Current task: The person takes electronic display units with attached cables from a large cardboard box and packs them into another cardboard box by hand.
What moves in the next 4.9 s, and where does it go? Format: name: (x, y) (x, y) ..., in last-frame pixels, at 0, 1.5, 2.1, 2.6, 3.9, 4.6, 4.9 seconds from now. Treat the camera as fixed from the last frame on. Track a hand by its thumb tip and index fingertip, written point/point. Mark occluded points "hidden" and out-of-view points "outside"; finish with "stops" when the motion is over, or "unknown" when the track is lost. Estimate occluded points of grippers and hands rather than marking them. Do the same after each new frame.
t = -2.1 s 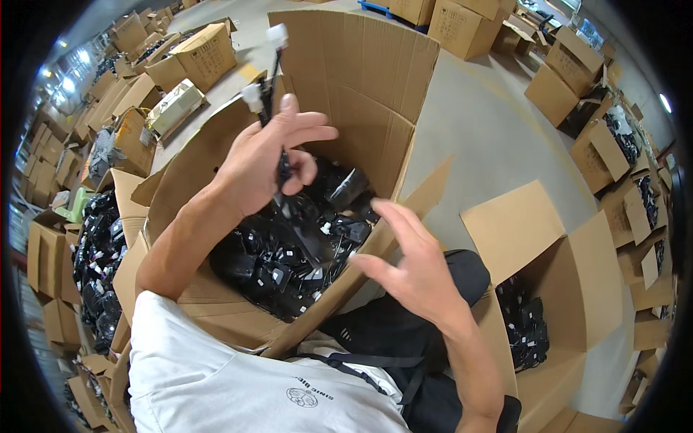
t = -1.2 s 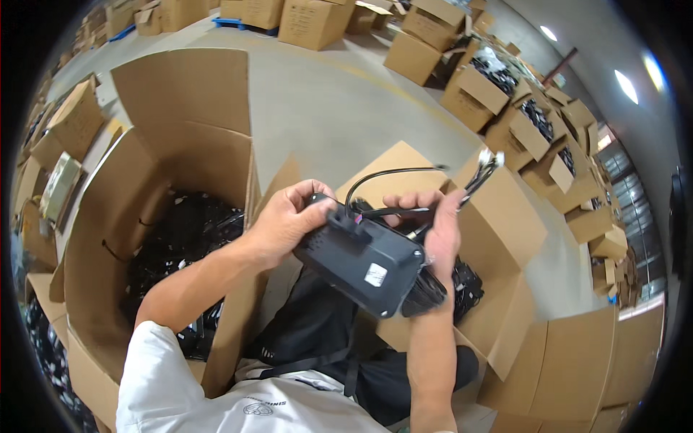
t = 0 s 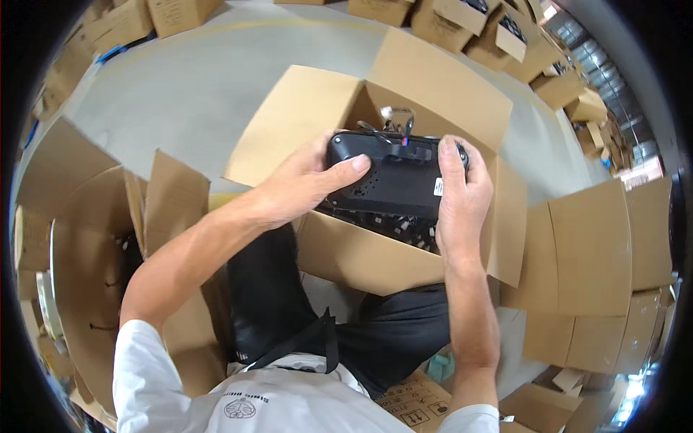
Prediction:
pair of black display units with cables: (395, 175) (409, 261) (412, 262) (413, 264) (415, 256) stops
left hand: (367, 152)/(362, 142) (399, 260)/(393, 246) (398, 268)/(398, 249) (396, 269)/(397, 251) (405, 261)/(398, 251) (390, 182)/(405, 168) (385, 190)/(405, 168)
right hand: (447, 143)/(443, 143) (481, 227)/(495, 221) (481, 229)/(496, 221) (478, 231)/(496, 222) (478, 229)/(496, 218) (410, 209)/(427, 183) (420, 198)/(424, 180)

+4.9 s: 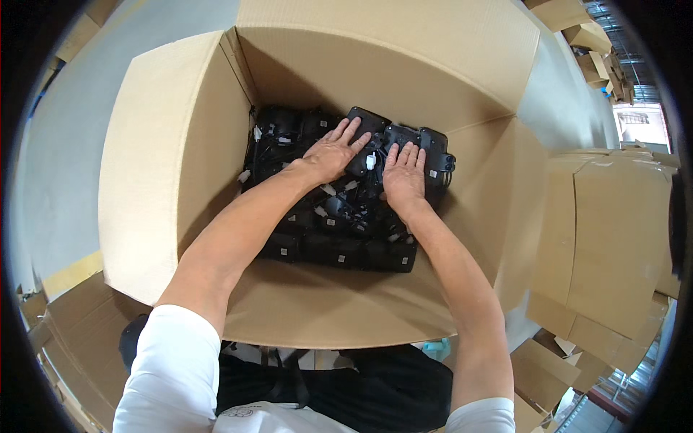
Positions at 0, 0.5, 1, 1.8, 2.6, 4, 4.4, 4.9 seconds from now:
left hand: (341, 168)/(366, 132) (351, 164)/(360, 132) (366, 160)/(369, 143) (147, 372)/(132, 364) (133, 365)/(134, 367) unknown
right hand: (395, 173)/(399, 144) (396, 180)/(403, 138) (397, 169)/(402, 128) (412, 241)/(421, 211) (405, 254)/(409, 234) unknown

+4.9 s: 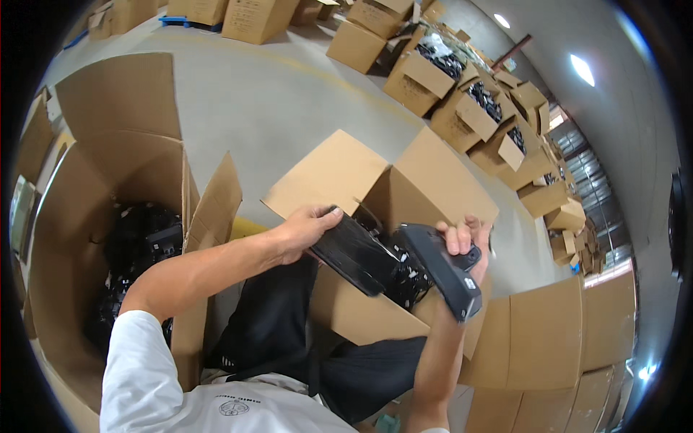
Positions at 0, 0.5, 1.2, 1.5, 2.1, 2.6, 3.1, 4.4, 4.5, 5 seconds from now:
pair of black display units with cables: (417, 263) (374, 273) (446, 211) (451, 221) (445, 205) (372, 231) (378, 235) hidden hidden hidden
left hand: (340, 208)/(345, 220) (364, 248)/(367, 244) (432, 161)/(434, 179) (443, 188)/(451, 204) (453, 210)/(442, 208) (379, 226)/(370, 226) (379, 232)/(366, 228) (129, 251)/(119, 251) (132, 247)/(112, 240) (146, 244)/(148, 254)
right hand: (485, 224)/(462, 216) (442, 225)/(403, 219) (485, 215)/(477, 205) (472, 237)/(467, 229) (445, 244)/(433, 232) (385, 260)/(390, 249) (403, 250)/(403, 245) (399, 286)/(402, 274) (395, 291)/(397, 281) (401, 294)/(403, 289)

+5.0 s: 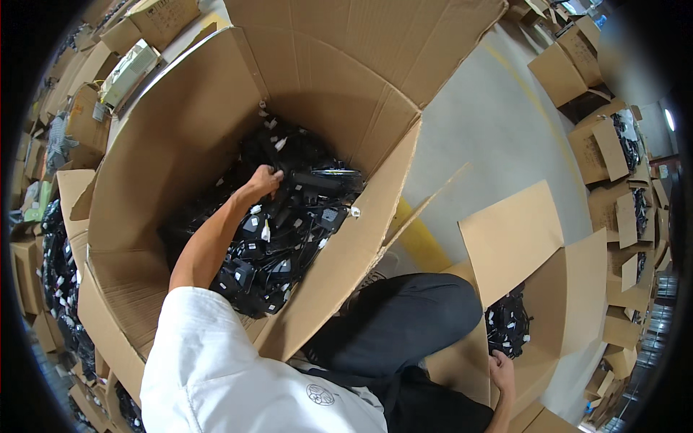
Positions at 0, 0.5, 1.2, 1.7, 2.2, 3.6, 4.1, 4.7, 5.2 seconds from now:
black display unit with cables: hidden (425, 131) (548, 314) (570, 288) (649, 303) hidden hidden hidden hidden
black display unit with cables: (319, 184) (318, 180) (317, 177) (333, 93) (606, 334) (591, 323) (506, 264) (501, 257) (514, 268)
left hand: (276, 167)/(273, 177) (309, 177)/(314, 219) (291, 185)/(288, 166) (270, 124)/(283, 89) (593, 368)/(605, 300) (585, 331)/(580, 307) (497, 255)/(489, 249) (488, 250)/(475, 246) (489, 287)/(494, 272)
right hand: (487, 358)/(491, 352) (441, 313)/(521, 264) (548, 338)/(554, 322) (554, 316)/(558, 292) (562, 346)/(590, 332) (570, 350)/(572, 337) (523, 291)/(523, 290) (488, 274)/(497, 264) (488, 289)/(504, 278)

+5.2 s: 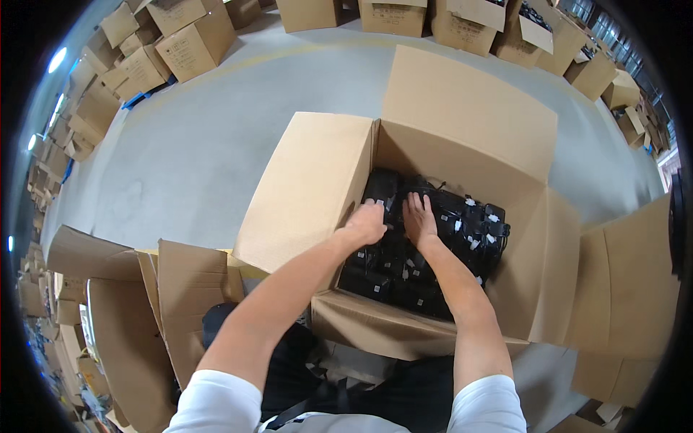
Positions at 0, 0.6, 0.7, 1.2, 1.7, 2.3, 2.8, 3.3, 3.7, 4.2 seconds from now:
pair of black display units with cables: hidden hidden hidden hidden hidden hidden (225, 347) (125, 381) (131, 385) (248, 397)
left hand: (389, 228)/(382, 211) (382, 205)/(388, 185) (379, 208)/(384, 184) (118, 290)/(124, 273) (194, 368)/(189, 371) (206, 348)/(200, 353) (217, 338)/(211, 335) (92, 343)/(103, 331) unknown
right hand: (413, 221)/(413, 196) (420, 221)/(415, 201) (412, 220)/(410, 200) (450, 282)/(457, 278) (456, 292)/(457, 279) (458, 282)/(459, 266) (452, 291)/(456, 272) (138, 365)/(90, 353) (197, 291)/(206, 274) (278, 344)/(260, 328)

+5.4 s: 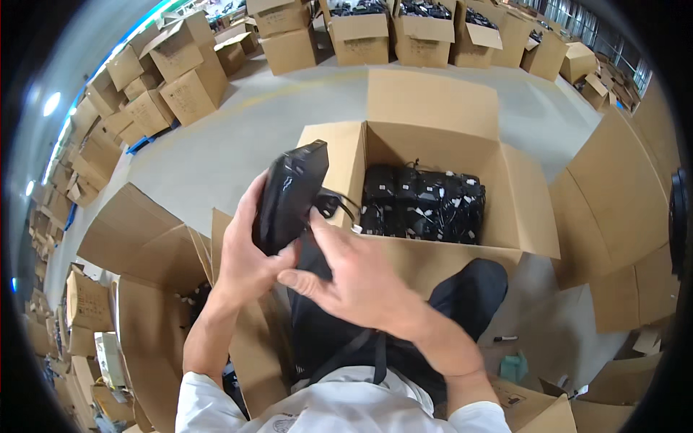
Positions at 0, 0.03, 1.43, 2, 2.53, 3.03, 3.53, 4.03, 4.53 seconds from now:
pair of black display units with cables: (290, 198) (292, 197) (411, 172) (374, 210) hidden hidden hidden hidden hidden
pair of black display units with cables: hidden hidden hidden hidden hidden hidden (240, 364) (185, 266) (257, 253)
left hand: (297, 243)/(266, 172) (298, 248)/(277, 178) (361, 158)/(368, 166) (359, 150)/(349, 159) (245, 187)/(255, 173) (244, 346)/(234, 348) (233, 354)/(226, 353) (169, 276)/(161, 283) (189, 179)/(207, 185)
right hand: (289, 273)/(310, 219) (304, 259)/(326, 205) (421, 182)/(418, 185) (372, 227)/(385, 239) (402, 216)/(410, 219) (441, 230)/(447, 231) (437, 221)/(440, 218) (196, 264)/(207, 218) (286, 198)/(265, 193)

